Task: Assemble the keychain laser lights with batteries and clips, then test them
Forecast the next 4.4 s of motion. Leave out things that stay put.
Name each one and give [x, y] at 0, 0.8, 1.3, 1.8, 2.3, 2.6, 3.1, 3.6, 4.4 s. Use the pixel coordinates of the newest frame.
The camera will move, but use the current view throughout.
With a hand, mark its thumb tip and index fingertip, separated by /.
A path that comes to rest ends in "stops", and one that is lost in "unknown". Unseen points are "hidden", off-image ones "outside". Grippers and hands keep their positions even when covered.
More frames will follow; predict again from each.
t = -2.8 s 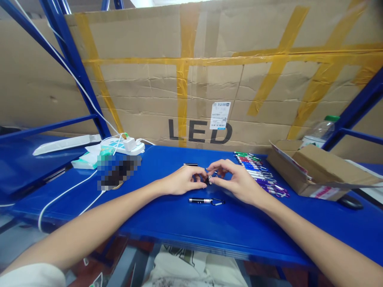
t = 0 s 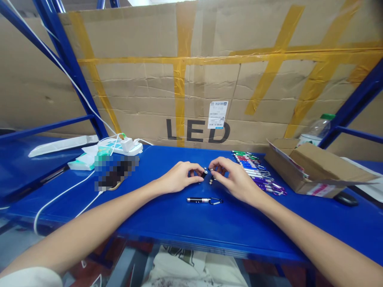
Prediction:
right hand: [213, 171]/[211, 171] [213, 166]/[209, 168] [214, 167]/[208, 164] [212, 170]/[208, 173] [210, 174]/[205, 176] [211, 175]/[206, 178] [215, 169]/[211, 171] [213, 184]/[211, 187] [210, 182]/[213, 188]

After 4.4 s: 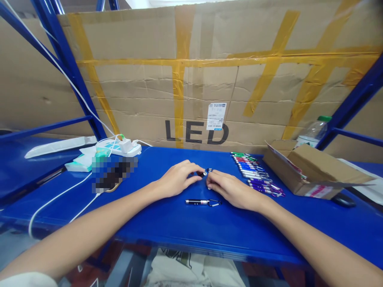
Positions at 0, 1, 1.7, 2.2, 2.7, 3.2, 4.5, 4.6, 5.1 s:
silver button battery: [210, 183] [210, 183] [210, 183] hidden hidden hidden [208, 175] [209, 173] [205, 176]
right hand: [208, 184]/[212, 190] [209, 173]/[209, 175] [211, 172]/[210, 174] [212, 180]/[210, 182] [211, 179]/[212, 185] [210, 189]/[214, 192] [211, 178]/[209, 179] [211, 175]/[209, 176] [209, 175]/[207, 177]

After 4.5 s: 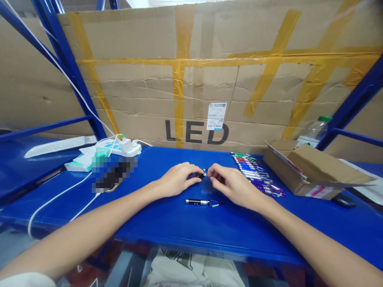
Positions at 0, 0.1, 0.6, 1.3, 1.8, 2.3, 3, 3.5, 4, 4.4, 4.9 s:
right hand: [212, 178]/[210, 179] [212, 176]/[210, 176] [209, 175]/[208, 177] [210, 177]/[208, 178] [210, 175]/[209, 178] [214, 179]/[214, 184] [216, 180]/[215, 182] [218, 181]/[215, 182] [214, 173]/[216, 176] [213, 171]/[211, 174] [212, 172]/[210, 173]

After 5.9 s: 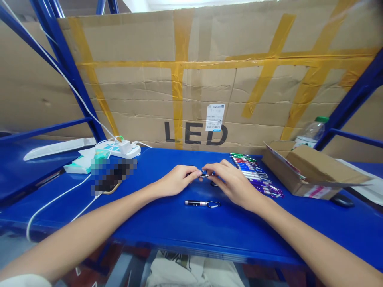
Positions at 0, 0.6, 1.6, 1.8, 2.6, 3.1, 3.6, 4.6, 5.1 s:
left hand: [203, 171]/[201, 182] [205, 181]/[202, 180] [203, 179]/[203, 178] [204, 179]/[204, 178] [203, 180]/[204, 180] [203, 179]/[203, 179] [203, 173]/[203, 173] [203, 179]/[203, 179] [203, 177]/[203, 174]
right hand: [210, 176]/[202, 173] [210, 179]/[205, 177] [207, 177]/[208, 177] [206, 174]/[208, 177] [205, 175]/[212, 184] [205, 172]/[212, 183] [209, 175]/[207, 178] [204, 178]/[213, 186] [209, 169]/[212, 177]

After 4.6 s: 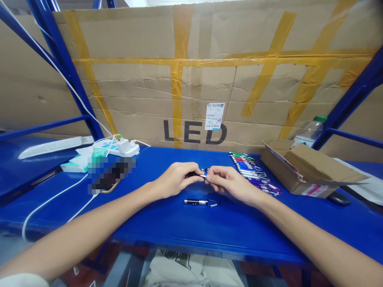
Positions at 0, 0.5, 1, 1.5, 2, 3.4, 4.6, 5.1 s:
end cap with black carabiner clip: [214, 183] [214, 183] [213, 182] [211, 170] [207, 171] [205, 174] [205, 171] [205, 170]
right hand: [204, 177]/[212, 185] [208, 168]/[212, 176] [214, 182]/[218, 186] [215, 166]/[215, 168] [211, 168]/[211, 176] [205, 179]/[201, 176] [207, 174]/[204, 173] [208, 172]/[202, 170]

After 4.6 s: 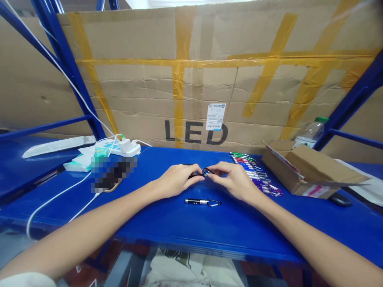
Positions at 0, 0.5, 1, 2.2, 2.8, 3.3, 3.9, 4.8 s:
black laser light barrel: [197, 173] [197, 173] [196, 174] [196, 172] [194, 170] [196, 168] [197, 186] [195, 194]
end cap with black carabiner clip: [206, 171] [206, 170] [205, 170] [206, 171] [205, 169] [205, 168] [209, 188] [209, 195]
left hand: [202, 178]/[201, 175] [203, 178]/[201, 175] [203, 178]/[201, 175] [205, 177]/[203, 175] [204, 174]/[198, 171] [199, 166]/[197, 172] [205, 188]/[199, 188] [199, 175]/[197, 180]
right hand: [208, 174]/[205, 173] [209, 172]/[203, 170] [209, 173]/[205, 172] [208, 174]/[202, 173] [208, 172]/[202, 171] [211, 169]/[204, 171] [214, 180]/[211, 185] [212, 183]/[209, 190]

